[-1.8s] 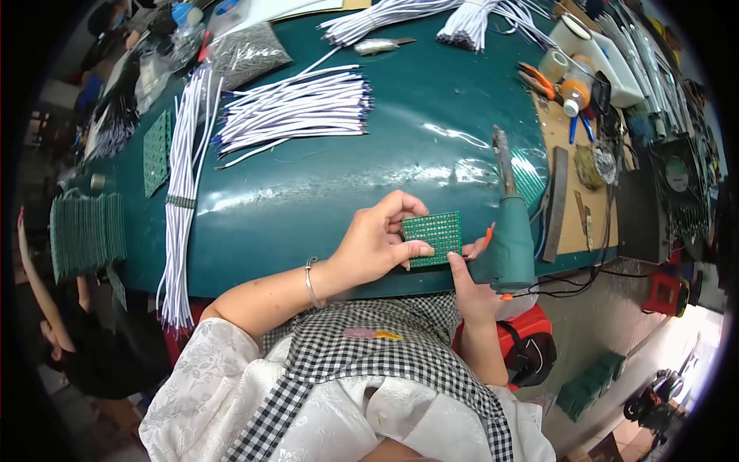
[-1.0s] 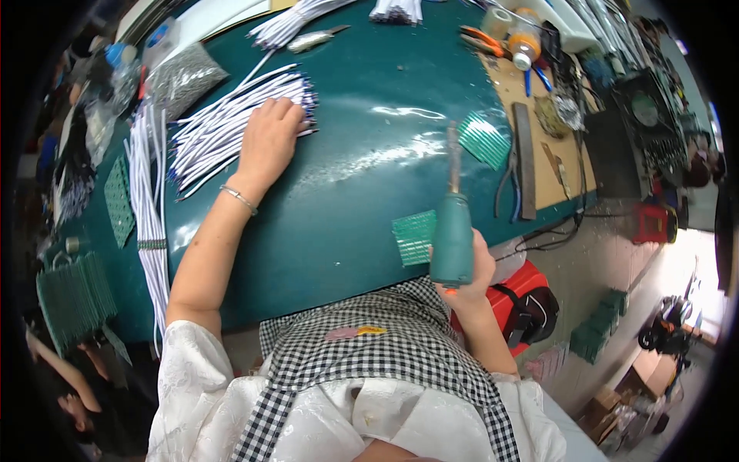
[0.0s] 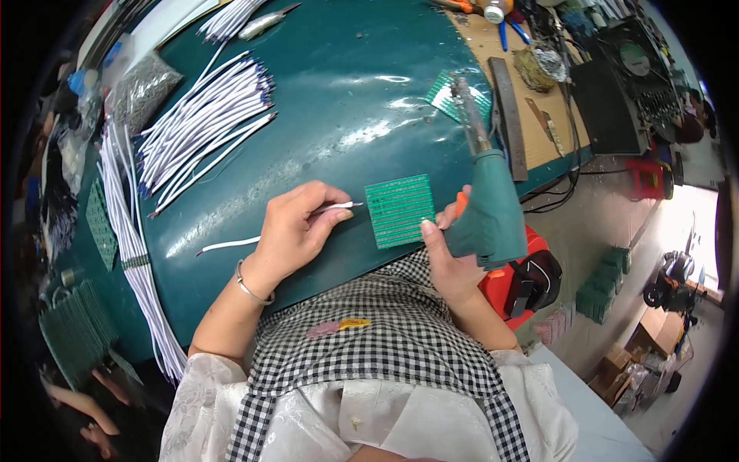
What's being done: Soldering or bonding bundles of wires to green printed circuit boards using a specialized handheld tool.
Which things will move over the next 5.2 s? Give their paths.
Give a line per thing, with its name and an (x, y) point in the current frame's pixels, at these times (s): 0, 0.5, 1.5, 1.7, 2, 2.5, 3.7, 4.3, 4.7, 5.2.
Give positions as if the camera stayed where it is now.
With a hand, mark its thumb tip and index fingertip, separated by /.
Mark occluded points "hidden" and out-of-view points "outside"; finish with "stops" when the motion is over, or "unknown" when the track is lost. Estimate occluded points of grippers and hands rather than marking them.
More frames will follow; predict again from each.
green soldering gun: (492, 196) (494, 195) (449, 185) (452, 187) (462, 179) (424, 180) (437, 195) (434, 195) (432, 197) (441, 191)
green circuit board: (401, 211) (395, 215) (385, 220) (387, 220) (389, 222) (378, 216) stops
white wire: (256, 240) (261, 243) (259, 248) (264, 248) (264, 252) (263, 247) (269, 253) (266, 249) stops
right hand: (421, 227)/(458, 187) (420, 228)/(456, 186) (408, 234)/(424, 192) (407, 232)/(423, 197) (412, 236)/(434, 186) (404, 229)/(419, 189) (396, 253)/(405, 211) (401, 252)/(408, 204) (398, 254)/(406, 211) (399, 250)/(414, 198)

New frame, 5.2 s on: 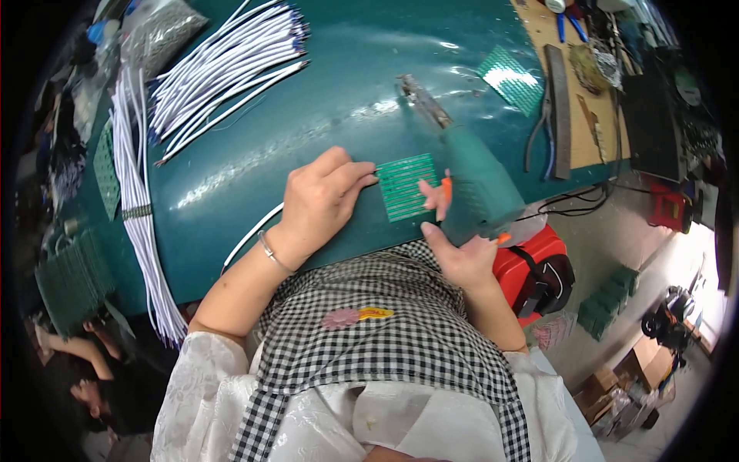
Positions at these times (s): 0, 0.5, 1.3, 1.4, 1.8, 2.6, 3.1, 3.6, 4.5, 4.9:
green soldering gun: (476, 171) (473, 174) (506, 244) (507, 244) (503, 247) (528, 241) (533, 212) (511, 201) (469, 158) (512, 138)
green circuit board: (408, 187) (403, 187) (403, 190) (403, 190) (403, 190) (403, 190) (403, 190) (403, 190) (380, 212) (407, 206)
white wire: (279, 208) (276, 205) (284, 211) (285, 210) (286, 210) (287, 209) (281, 210) (301, 195) (251, 212) (249, 218)
white wire: (226, 112) (226, 112) (226, 112) (226, 112) (226, 112) (226, 112) (226, 112) (214, 119) (261, 215) (248, 205)
left hand: (368, 178)/(369, 168) (364, 178)/(368, 167) (365, 181)/(370, 172) (365, 180)/(370, 172) (367, 178)/(371, 172) (366, 179)/(372, 171) (364, 182)/(365, 172) (292, 74)/(283, 71) (350, 191)/(350, 181) (343, 203)/(345, 196)
right hand: (422, 228)/(446, 173) (423, 229)/(431, 186) (469, 293)/(478, 252) (469, 293)/(476, 255) (465, 289)/(472, 270) (476, 285)/(492, 234) (471, 259)/(494, 201) (444, 244)/(477, 188) (407, 213)/(437, 156) (434, 193)/(475, 137)

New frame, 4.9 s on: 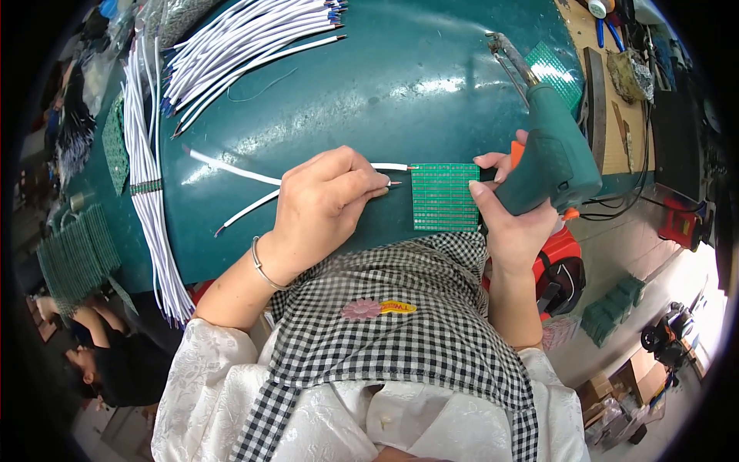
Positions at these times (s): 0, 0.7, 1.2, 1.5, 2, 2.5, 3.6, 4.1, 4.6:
green soldering gun: (557, 139) (556, 135) (564, 138) (544, 138) (522, 196) (521, 190) (510, 187) (545, 245) (533, 258)
white wire: (273, 195) (283, 191) (290, 192) (295, 187) (296, 189) (300, 188) (303, 186) (309, 191) (309, 191)
white wire: (273, 181) (284, 184) (291, 183) (299, 179) (302, 183) (305, 183) (307, 175) stops
left hand: (377, 186)/(381, 179) (389, 182)/(392, 175) (392, 177)/(394, 172) (396, 178)/(397, 176) (393, 182)/(398, 178) (395, 181)/(402, 173) stops
right hand: (473, 185)/(518, 132) (474, 187)/(520, 135) (477, 184)/(519, 131) (468, 179)/(510, 133) (457, 246)/(483, 185) (456, 237)/(483, 179) (452, 240)/(474, 181) (491, 284)/(509, 238) (492, 292)/(502, 275)

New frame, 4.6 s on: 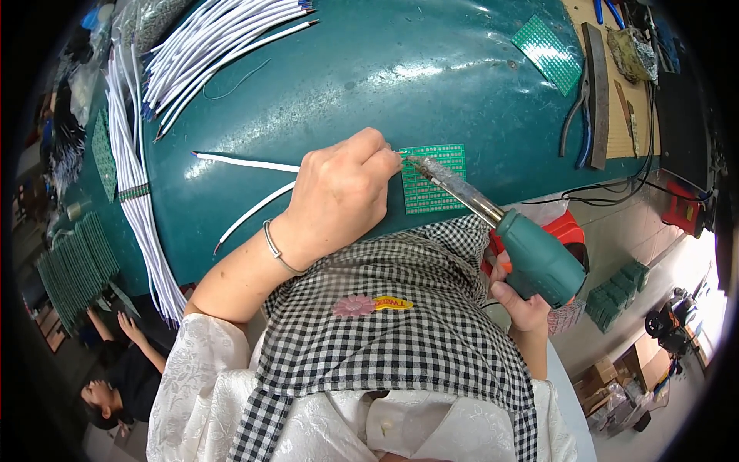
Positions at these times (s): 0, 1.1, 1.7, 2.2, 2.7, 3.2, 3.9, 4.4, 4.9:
green soldering gun: (533, 248) (561, 231) (574, 168) (580, 166) (581, 162) (579, 168) (581, 169) (574, 179) (514, 161)
green circuit board: (434, 179) (434, 179) (451, 197) (458, 186) (456, 187) (456, 190) (457, 194) (456, 193) (448, 171)
white wire: (289, 187) (289, 187) (270, 199) (305, 179) (264, 199) (267, 199) (270, 193) (272, 186) (288, 182)
white wire: (292, 169) (294, 171) (276, 172) (300, 168) (281, 161) (282, 163) (289, 158) (291, 151) (299, 154)
white wire: (226, 61) (226, 61) (226, 61) (215, 74) (264, 180) (269, 178) (271, 172) (273, 175) (287, 167)
left hand: (385, 167)/(390, 162) (386, 167)/(390, 163) (379, 183)/(379, 174) (306, 39)/(297, 33) (383, 181)/(383, 171) (383, 183)/(387, 173) (385, 178)/(391, 172) (390, 172)/(394, 162) (385, 164)/(395, 160)
right hand: (489, 285)/(500, 267) (499, 270)/(522, 212) (482, 202)/(527, 156) (489, 191)/(539, 152) (487, 191)/(539, 149) (485, 196)/(539, 155) (488, 201)/(537, 157) (480, 207)/(530, 165) (477, 187)/(505, 156)

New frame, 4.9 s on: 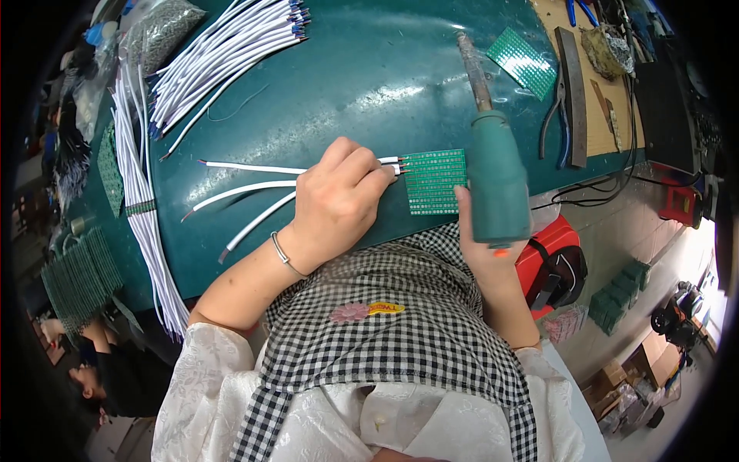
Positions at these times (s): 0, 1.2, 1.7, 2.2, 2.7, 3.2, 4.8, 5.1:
green soldering gun: (497, 167) (536, 182) (544, 231) (531, 253) (519, 262) (533, 256) (553, 162) (557, 158)
green circuit board: (435, 181) (434, 181) (436, 182) (436, 182) (436, 182) (436, 182) (446, 194) (453, 191)
white wire: (289, 198) (293, 199) (299, 196) (299, 196) (299, 196) (299, 196) (278, 216) (369, 175)
white wire: (298, 171) (300, 175) (308, 175) (308, 175) (308, 175) (308, 175) (282, 181) (248, 176)
white wire: (288, 184) (291, 186) (295, 188) (296, 189) (298, 188) (297, 190) (277, 187) (244, 198)
left hand: (377, 179)/(386, 174) (375, 188)/(400, 171) (380, 190)/(399, 171) (388, 191)/(397, 172) (391, 192)/(396, 173) (382, 190)/(405, 172) (371, 196)/(379, 190) (348, 174)/(340, 161)
right hand: (463, 194)/(488, 164) (465, 219)/(497, 173) (500, 282)/(508, 225) (496, 293)/(502, 275) (485, 284)/(493, 262) (492, 290)/(504, 262) (468, 201)/(511, 155) (479, 196)/(523, 154)

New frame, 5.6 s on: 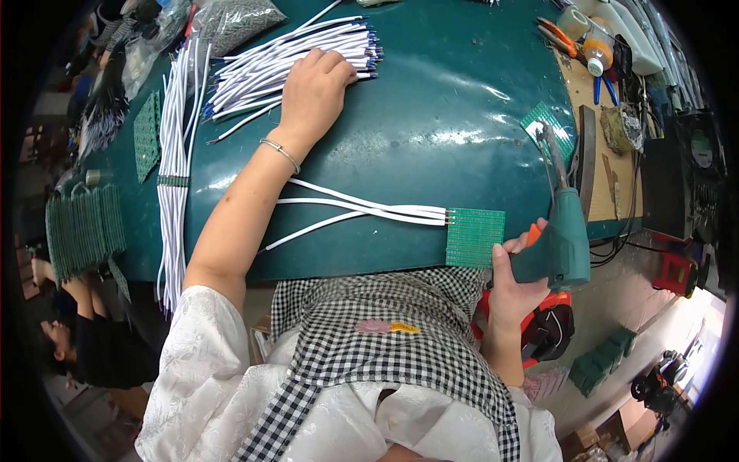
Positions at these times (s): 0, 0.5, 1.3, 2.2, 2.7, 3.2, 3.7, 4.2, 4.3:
green soldering gun: (567, 226) (567, 222) (571, 221) (572, 219) (565, 220) (541, 214) (543, 226) (537, 225) (537, 228)
green circuit board: (475, 238) (472, 233) (472, 238) (472, 238) (470, 238) (463, 228) stops
white wire: (343, 217) (417, 202) (329, 221) (334, 218) (334, 216) (332, 216) (345, 214) stops
white wire: (352, 200) (406, 206) (358, 195) (362, 194) (362, 194) (354, 189) (366, 191) stops
white wire: (346, 206) (397, 214) (336, 200) (347, 199) (349, 199) (340, 195) (349, 199) stops
white wire: (275, 100) (288, 202) (290, 249) (295, 254) (323, 239) (335, 206) stops
left hand: (353, 78)/(350, 75) (397, 183)/(418, 173) (403, 233)/(431, 225) (409, 230)/(425, 221) (409, 233)/(428, 222) (416, 221)/(428, 215) (409, 224)/(426, 215) (407, 229)/(432, 217) (407, 230)/(432, 217)
right hand: (495, 247)/(540, 218) (494, 241)/(541, 212) (496, 244)/(540, 214) (495, 245)/(539, 214) (492, 248)/(535, 214) (482, 239)/(519, 211) (475, 252)/(512, 214) (470, 254)/(506, 215) (470, 255)/(506, 216)

